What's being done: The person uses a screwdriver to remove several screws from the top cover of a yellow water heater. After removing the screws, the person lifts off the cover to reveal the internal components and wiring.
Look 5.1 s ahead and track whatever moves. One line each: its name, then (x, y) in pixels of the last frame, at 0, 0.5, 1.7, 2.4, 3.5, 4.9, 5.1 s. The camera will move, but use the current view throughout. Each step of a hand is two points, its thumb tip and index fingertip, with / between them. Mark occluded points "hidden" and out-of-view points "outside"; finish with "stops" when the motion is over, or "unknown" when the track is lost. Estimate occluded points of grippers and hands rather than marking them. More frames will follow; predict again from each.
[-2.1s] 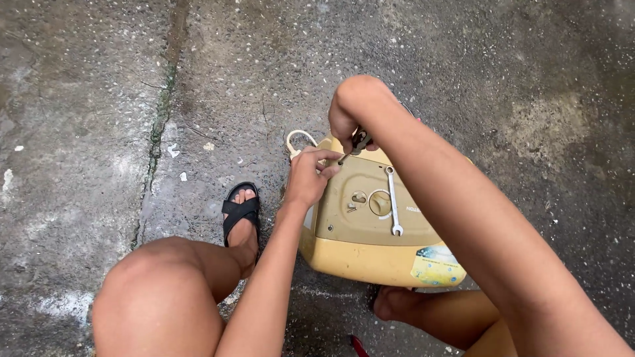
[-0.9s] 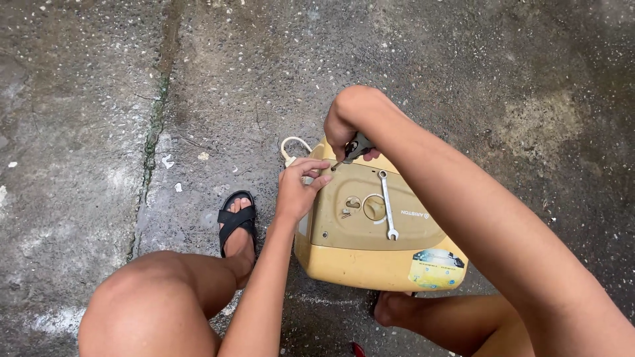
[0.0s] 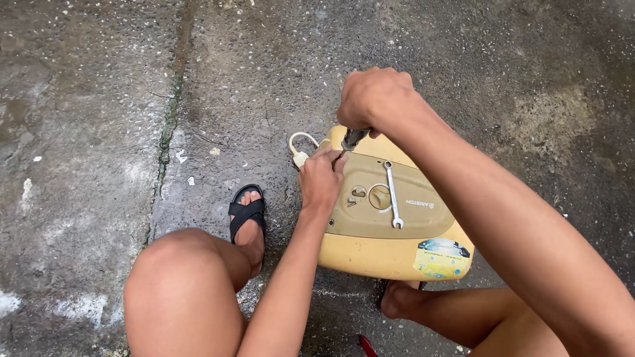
right hand: (359, 113)/(363, 124) (351, 106)/(356, 106) (340, 146)/(333, 102) (328, 107)/(329, 83) (339, 129)/(355, 101) (334, 127)/(336, 96) (352, 134)/(335, 109)

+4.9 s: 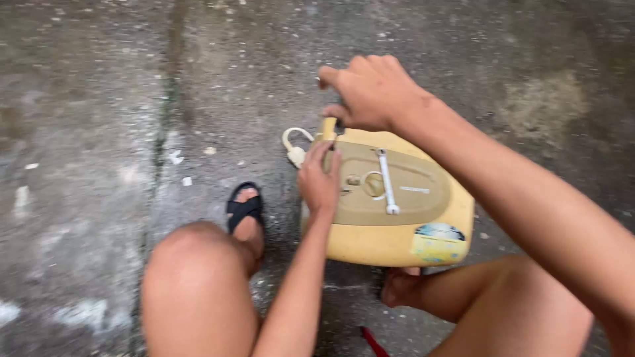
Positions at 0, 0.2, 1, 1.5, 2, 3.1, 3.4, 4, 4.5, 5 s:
gray and blue screwdriver: (339, 126) (340, 113) (341, 126) (336, 116) (342, 125) (338, 135) (340, 139) (344, 131) (343, 122) (339, 130)
right hand: (324, 114)/(326, 83) (343, 120)/(325, 96) (315, 108)/(333, 81) (348, 119)/(335, 110) (348, 119)/(330, 99) (309, 104)/(324, 88) (340, 118)/(351, 108) (320, 106)/(357, 102) (332, 141)/(334, 100) (344, 128)/(331, 109)

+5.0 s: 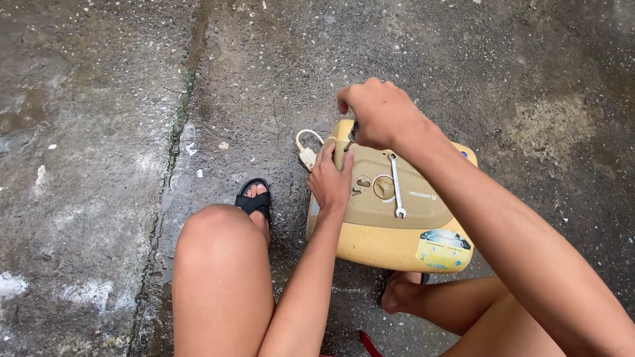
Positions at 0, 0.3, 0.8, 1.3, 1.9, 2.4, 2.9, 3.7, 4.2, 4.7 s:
gray and blue screwdriver: (354, 132) (315, 128) (315, 95) (353, 93) (373, 100) (379, 106) (368, 134) (364, 122) (366, 123) (362, 129)
left hand: (350, 152)/(336, 146) (344, 148)/(331, 145) (355, 96)/(351, 91) (361, 115)/(362, 118) (373, 119)/(375, 116) (348, 150)/(359, 127) (353, 166)/(349, 140) (350, 153)/(344, 142) (353, 155)/(340, 141) (352, 155)/(333, 146)
right hand: (359, 130)/(348, 112) (322, 152)/(323, 107) (327, 112)/(324, 92) (339, 103)/(357, 94) (358, 107)/(369, 99) (361, 118)/(374, 111) (366, 148)/(358, 130) (360, 126)/(371, 107) (352, 115)/(373, 114) (352, 110)/(370, 94)

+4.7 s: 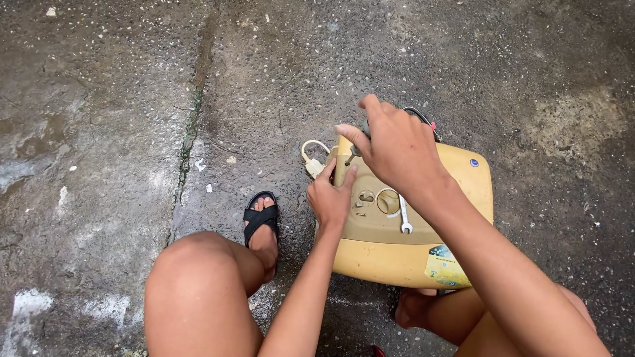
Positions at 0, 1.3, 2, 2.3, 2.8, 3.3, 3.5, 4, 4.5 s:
gray and blue screwdriver: (358, 147) (363, 145) (358, 146) (362, 142) (370, 137) (365, 137) (364, 136) (365, 145) (371, 142)
right hand: (345, 128)/(365, 109) (349, 120)/(378, 120) (355, 131)/(354, 121) (337, 142)/(352, 111) (343, 137)/(351, 106) (356, 142)/(361, 112) (376, 144)/(354, 120) (358, 127)/(371, 90) (357, 120)/(389, 108)

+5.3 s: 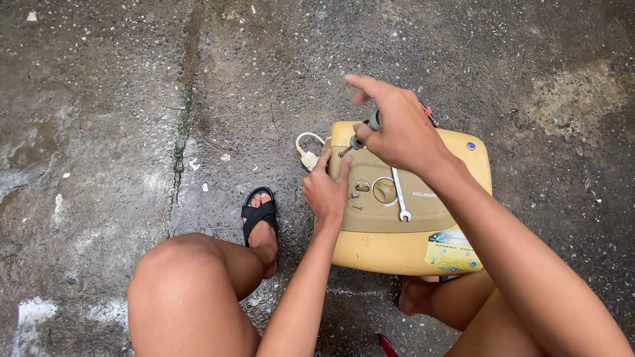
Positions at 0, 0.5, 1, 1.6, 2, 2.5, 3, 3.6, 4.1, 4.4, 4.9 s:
gray and blue screwdriver: (364, 132) (361, 139) (361, 128) (363, 129) (367, 122) (364, 120) (361, 116) (363, 110) (369, 108) (383, 119) (410, 142)
left hand: (347, 161)/(329, 151) (347, 160)/(329, 151) (347, 159)/(330, 151) (348, 160)/(330, 152) (348, 161)/(330, 152) (347, 159)/(333, 147) (347, 152)/(345, 146) (344, 150)/(347, 147) (352, 148)/(348, 157) (363, 161)/(356, 169) (362, 177)/(366, 172)
right hand: (362, 130)/(347, 77) (361, 117)/(377, 101) (351, 107)/(378, 92) (350, 126)/(364, 100) (368, 133)/(361, 93) (364, 131)/(356, 94) (358, 128)/(354, 94) (359, 124)/(353, 92) (362, 116)/(357, 84) (374, 124)/(374, 91) (408, 138)/(415, 109)

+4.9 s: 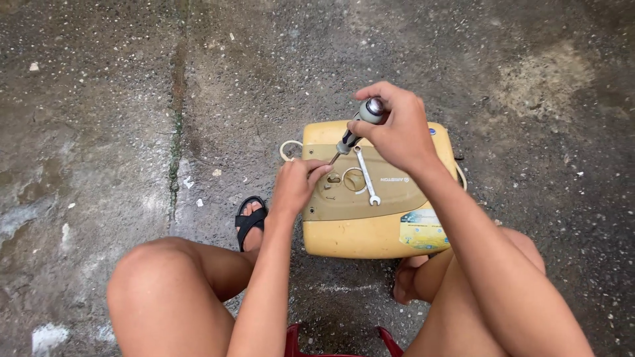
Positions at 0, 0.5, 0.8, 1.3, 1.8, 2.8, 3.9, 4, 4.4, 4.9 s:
gray and blue screwdriver: (357, 129) (370, 141) (377, 136) (372, 135) (386, 135) (409, 136) (410, 138) (468, 147) (455, 134) (454, 147)
left hand: (329, 168)/(333, 164) (331, 175)/(334, 171) (339, 168)/(344, 163) (335, 167)/(338, 160) (334, 175)/(324, 154) (336, 170)/(330, 154) (321, 202)/(299, 188) (328, 202)/(305, 186) (355, 195)/(326, 186) (342, 192)/(325, 194)
right hand: (354, 125)/(357, 100) (374, 134)/(378, 120) (377, 124)/(387, 115) (352, 137)/(363, 128) (373, 128)/(385, 121) (401, 125)/(413, 126) (409, 117)/(407, 121) (413, 112)/(408, 118) (457, 112)/(457, 118) (458, 123)/(457, 129)

